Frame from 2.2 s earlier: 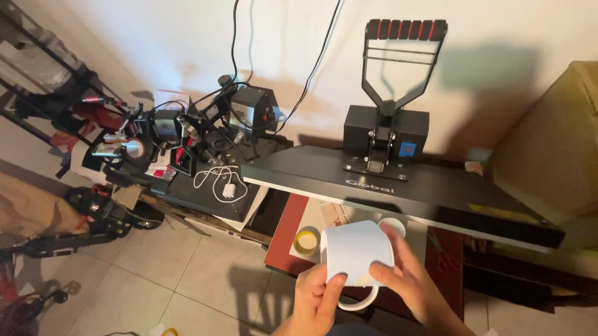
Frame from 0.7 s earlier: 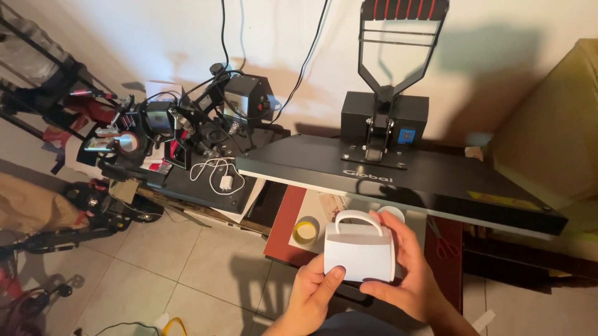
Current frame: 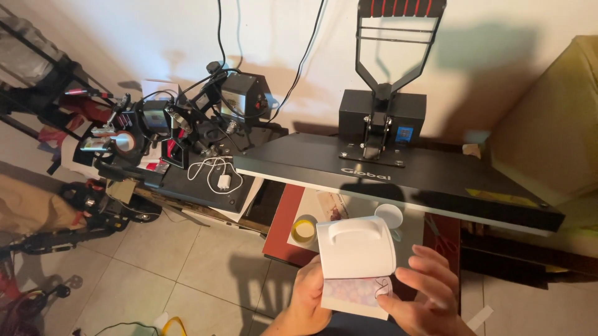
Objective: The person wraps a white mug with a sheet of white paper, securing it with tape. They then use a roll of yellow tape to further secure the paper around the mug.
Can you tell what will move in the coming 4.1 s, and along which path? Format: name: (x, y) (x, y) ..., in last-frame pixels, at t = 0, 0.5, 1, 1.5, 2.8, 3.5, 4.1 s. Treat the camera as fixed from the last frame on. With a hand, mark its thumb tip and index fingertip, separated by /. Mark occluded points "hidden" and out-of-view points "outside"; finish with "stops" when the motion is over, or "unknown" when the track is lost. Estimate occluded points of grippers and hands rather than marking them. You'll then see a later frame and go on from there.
white ceramic mug: (356, 247) (309, 228) (287, 238) (336, 275) (353, 276) (343, 303) (324, 273)
printed white paper sheet: (357, 292) (347, 287) (357, 259) (335, 287) (453, 202) (371, 278) (330, 258)
left hand: (339, 278)/(347, 277) (290, 248)/(292, 216) (245, 233)/(264, 214) (301, 288)/(307, 293) (331, 277)/(346, 274) (307, 250)/(332, 266) (307, 266)/(295, 277)
right hand: (383, 292)/(379, 300) (395, 327)/(385, 322) (397, 272)/(379, 277) (393, 245)/(346, 254) (454, 251)/(468, 221) (402, 254)/(372, 251) (368, 225)/(359, 207)

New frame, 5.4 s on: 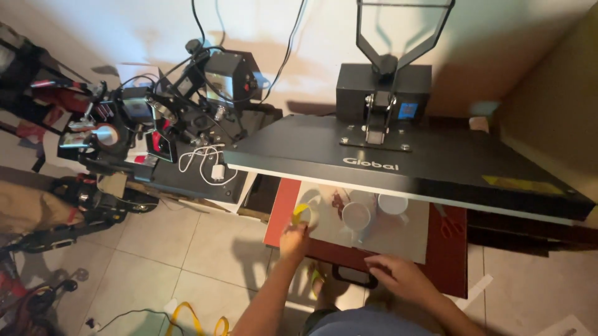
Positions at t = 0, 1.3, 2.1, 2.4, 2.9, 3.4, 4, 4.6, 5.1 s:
white ceramic mug: (356, 220) (356, 220) (356, 220) (356, 220) (356, 220) (356, 220) (356, 220) (344, 226) (363, 288)
printed white paper sheet: (370, 217) (370, 217) (370, 217) (370, 217) (370, 217) (370, 217) (370, 217) (373, 221) (372, 322)
yellow tape roll: (301, 216) (339, 282) (338, 288) (348, 295) (350, 287) (336, 269) (313, 221) stops
short strip of masking tape: hidden hidden hidden hidden hidden (401, 253) (415, 250) (424, 250) (398, 215)
left hand: (306, 229)/(306, 226) (356, 308)/(360, 282) (343, 314)/(364, 287) (357, 319)/(371, 293) (349, 285)/(358, 308) (328, 253)/(338, 258) (323, 225)/(321, 221) (347, 241)/(346, 246) (344, 273)/(356, 271)
right hand: (372, 271)/(365, 262) (364, 292)/(368, 288) (368, 304)/(376, 300) (383, 301)/(389, 309) (365, 279)/(361, 280) (407, 255)/(406, 250) (414, 258)/(420, 251) (425, 270)/(432, 250) (373, 272)/(401, 221)

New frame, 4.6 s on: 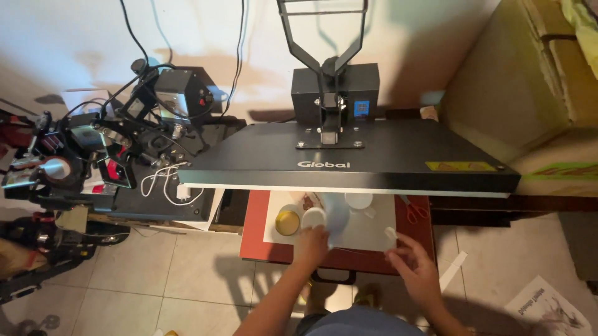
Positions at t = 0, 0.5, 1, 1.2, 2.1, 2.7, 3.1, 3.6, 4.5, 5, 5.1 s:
white ceramic mug: (315, 224) (318, 289) (305, 313) (307, 307) (317, 312) (321, 310) (321, 308) (329, 308) (326, 304) (326, 295) (324, 293)
printed white paper sheet: (335, 216) outside outside outside outside outside outside outside outside outside outside
short strip of masking tape: (391, 236) (355, 206) (368, 201) (369, 202) (384, 215) (385, 217) (382, 217) (381, 218) (379, 215) (376, 212) (373, 212)
left hand: (322, 239)/(322, 243) (310, 271)/(323, 267) (307, 288)/(318, 262) (304, 286)/(312, 259) (325, 300)/(334, 283) (330, 299)/(336, 294) (326, 297)/(335, 291) (327, 296)/(337, 283) (319, 286)/(332, 268) (317, 280)/(330, 264) (315, 279)/(327, 260)
right hand: (392, 255)/(397, 235) (338, 265)/(359, 212) (342, 267)/(374, 211) (342, 270)/(375, 211) (355, 278)/(390, 224) (362, 277)/(390, 227) (360, 276)/(386, 227) (360, 277)/(389, 226) (354, 274)/(387, 224) (352, 267)/(383, 221) (350, 267)/(381, 220)

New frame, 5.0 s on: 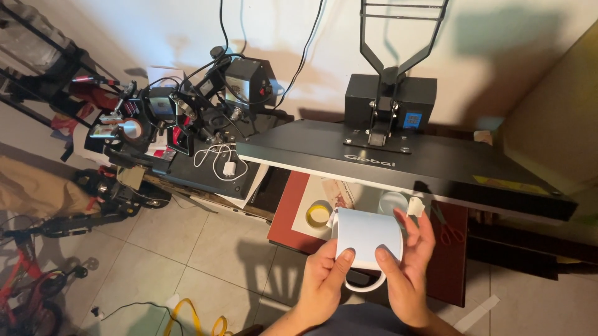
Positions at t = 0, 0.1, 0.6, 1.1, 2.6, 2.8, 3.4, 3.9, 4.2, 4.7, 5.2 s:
white ceramic mug: (367, 245) (365, 243) (352, 236) (352, 234) (360, 234) (360, 235) (372, 236) (374, 245) (370, 247) stops
printed white paper sheet: (369, 239) (367, 237) (352, 230) (353, 226) (363, 227) (358, 232) (372, 233) (377, 251) (382, 259) (383, 264) (386, 266)
short strip of masking tape: (416, 206) (412, 206) (393, 234) (353, 249) (372, 251) hidden hidden hidden hidden hidden hidden
left hand: (350, 252)/(363, 243) (348, 251)/(361, 239) (336, 242)/(348, 235) (337, 239)/(351, 233) (345, 253)/(353, 253) (344, 252)/(353, 237) (357, 264)/(367, 260) (359, 263)/(374, 250) (367, 276)/(362, 271) (366, 280)/(363, 280) (368, 285)/(358, 284)
right hand: (383, 253)/(420, 216) (381, 253)/(419, 215) (399, 240)/(403, 234) (355, 253)/(361, 254) (376, 233)/(396, 198) (361, 263)/(411, 187) (381, 269)/(413, 191) (386, 271)/(417, 196) (391, 257)/(394, 235) (395, 251)/(395, 245) (395, 255)/(395, 252)

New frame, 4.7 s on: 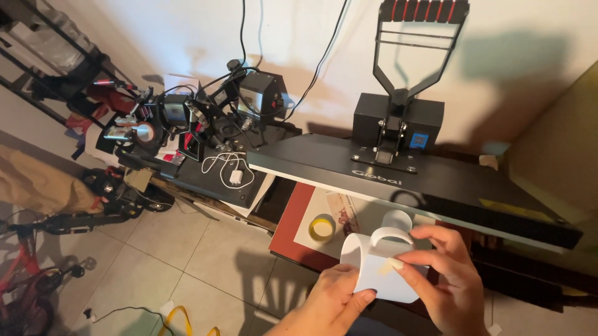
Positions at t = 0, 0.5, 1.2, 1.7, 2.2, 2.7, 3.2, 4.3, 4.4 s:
printed white paper sheet: (389, 278) (392, 281) (377, 258) (364, 244) (362, 247) (386, 282) (371, 244) (380, 258) (384, 261)
short strip of masking tape: hidden hidden (396, 264) (381, 243) (383, 254) (376, 253) (370, 253) (381, 281) (384, 290)
left hand: (371, 292)/(368, 293) (374, 298)/(363, 297) (372, 306)/(374, 304) (366, 286)/(378, 284) (357, 288)/(363, 284) (364, 294)/(365, 290) (335, 269)/(347, 245) (367, 281)/(368, 283) (370, 290)/(366, 292)
right hand: (401, 266)/(401, 260) (401, 270)/(401, 267) (419, 319)/(415, 311) (408, 281)/(414, 285) (405, 288)/(427, 290) (426, 273)/(419, 241) (389, 291)/(397, 242) (408, 236)/(385, 273) (414, 236)/(382, 248)

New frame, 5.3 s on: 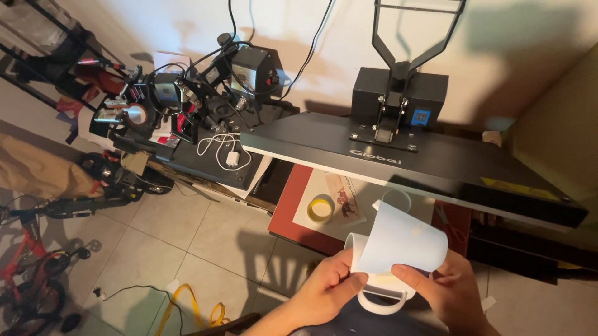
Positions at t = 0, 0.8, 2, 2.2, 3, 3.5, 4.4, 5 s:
white ceramic mug: (381, 267) (379, 265) (376, 263) (376, 264) (376, 264) (376, 263) (374, 256) (373, 252)
printed white paper sheet: (402, 242) (404, 243) (396, 239) (395, 239) (395, 238) (396, 236) (379, 239) (378, 246)
short strip of masking tape: (385, 278) (389, 277) (381, 277) (381, 276) (380, 274) (380, 273) (381, 263) (379, 270)
left hand: (367, 275)/(382, 261) (366, 274)/(383, 261) (365, 270)/(380, 263) (364, 269)/(380, 261) (365, 269)/(381, 264) (363, 267)/(379, 265) (360, 264)/(369, 271) (362, 268)/(374, 267)
right hand: (396, 273)/(398, 257) (401, 267)/(398, 258) (389, 267)/(394, 269) (388, 266)/(396, 267) (388, 269)/(394, 252) (386, 267)/(396, 240) (373, 277)/(397, 209) (379, 261)/(416, 202)

